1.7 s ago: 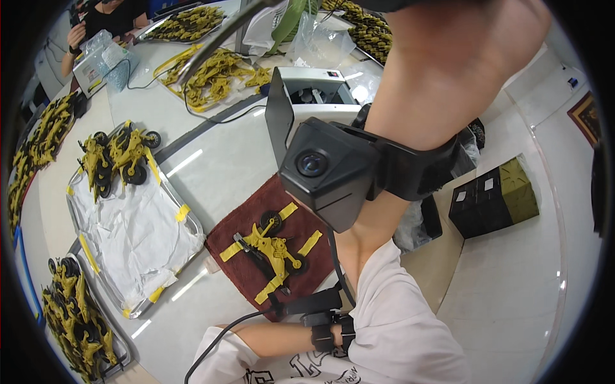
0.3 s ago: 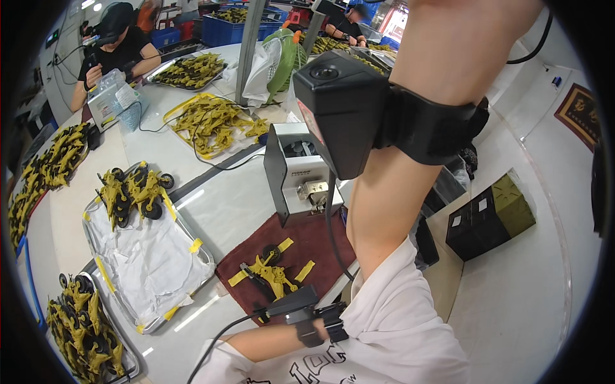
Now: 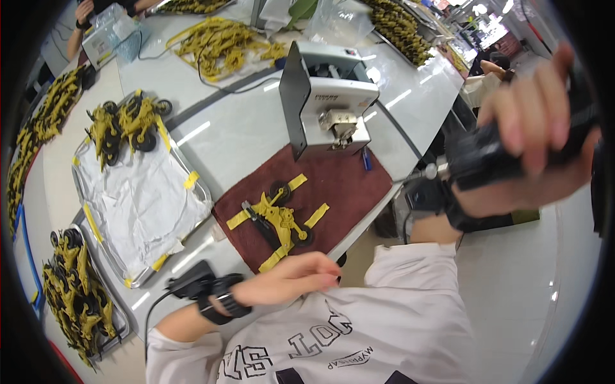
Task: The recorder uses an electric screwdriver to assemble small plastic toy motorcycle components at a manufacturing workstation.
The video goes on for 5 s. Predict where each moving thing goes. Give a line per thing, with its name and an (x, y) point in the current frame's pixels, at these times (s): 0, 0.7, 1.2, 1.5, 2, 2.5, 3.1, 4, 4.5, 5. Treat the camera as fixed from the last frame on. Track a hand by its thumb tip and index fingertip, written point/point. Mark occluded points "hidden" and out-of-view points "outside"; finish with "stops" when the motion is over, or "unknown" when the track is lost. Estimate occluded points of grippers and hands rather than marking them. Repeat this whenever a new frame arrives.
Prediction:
black electric screwdriver: (524, 142) (411, 95) (344, 189) (327, 190) (348, 193) (334, 199) (355, 201) (334, 189) (405, 103) (322, 191)
left hand: (329, 280)/(339, 274) (294, 262)/(271, 203) (287, 258)/(270, 201) (292, 256)/(270, 205) (288, 253)/(280, 214) (278, 245)/(278, 238) (287, 255)/(269, 198) stops

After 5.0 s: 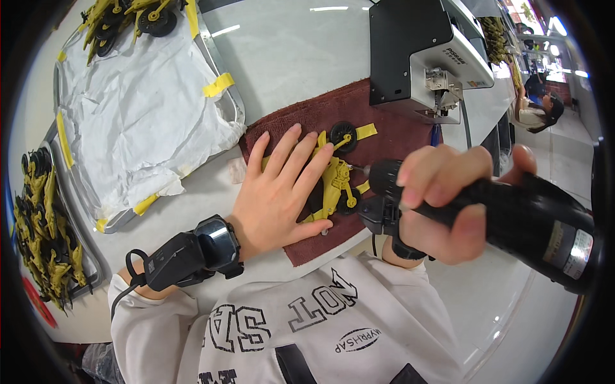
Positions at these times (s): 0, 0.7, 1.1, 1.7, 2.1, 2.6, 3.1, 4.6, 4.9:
black electric screwdriver: (485, 211) (457, 163) (476, 206) (483, 155) (475, 184) (497, 200) (542, 142) (533, 105) (512, 186)
left hand: (327, 222)/(328, 146) (327, 222)/(329, 148) (325, 221)/(327, 147) (360, 257)/(359, 218) (365, 265)/(376, 228) (368, 266)/(376, 217) (325, 216)/(339, 151) (329, 213)/(332, 141) (330, 228)/(341, 143)
right hand: (480, 237)/(530, 138) (390, 166)/(445, 79) (473, 232)/(514, 141) (524, 147)/(519, 84) (539, 171)/(528, 117) (532, 204)/(540, 142) (577, 141)/(565, 106) (535, 74)/(540, 70) (541, 192)/(544, 129)

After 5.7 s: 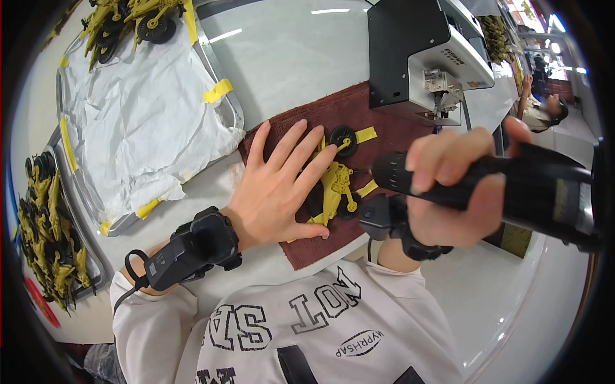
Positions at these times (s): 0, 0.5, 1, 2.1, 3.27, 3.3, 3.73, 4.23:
black electric screwdriver: (485, 187) (479, 165) (539, 162) (461, 205) (468, 189) (467, 189) (468, 191) (467, 198)
left hand: (326, 232)/(331, 148) (332, 227)/(332, 149) (327, 205)/(326, 164) (322, 202)/(315, 186) (317, 197)/(314, 187) (317, 197)/(314, 186) (318, 197)/(315, 186) (316, 200)/(320, 190)
right hand: (513, 199)/(515, 105) (522, 168)/(508, 101) (565, 152)/(560, 123) (501, 231)/(506, 141) (515, 198)/(511, 133) (514, 197)/(510, 132) (515, 202)/(506, 141) (512, 217)/(508, 143)

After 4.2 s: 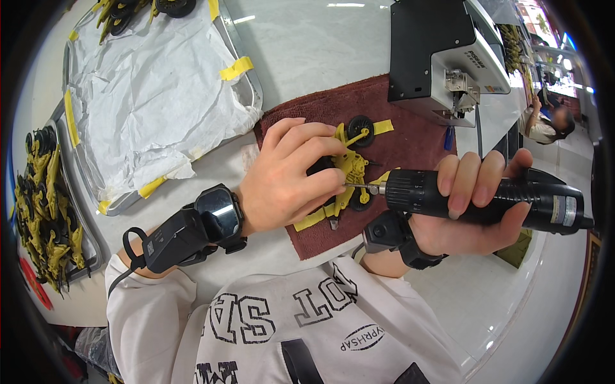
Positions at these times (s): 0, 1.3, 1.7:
black electric screwdriver: (485, 198) (489, 122) (465, 194)
left hand: (329, 189)/(335, 179) (340, 214)/(357, 152) (336, 222)/(353, 186)
right hand: (526, 220)/(527, 148) (447, 104)/(473, 67) (519, 194)/(502, 181)

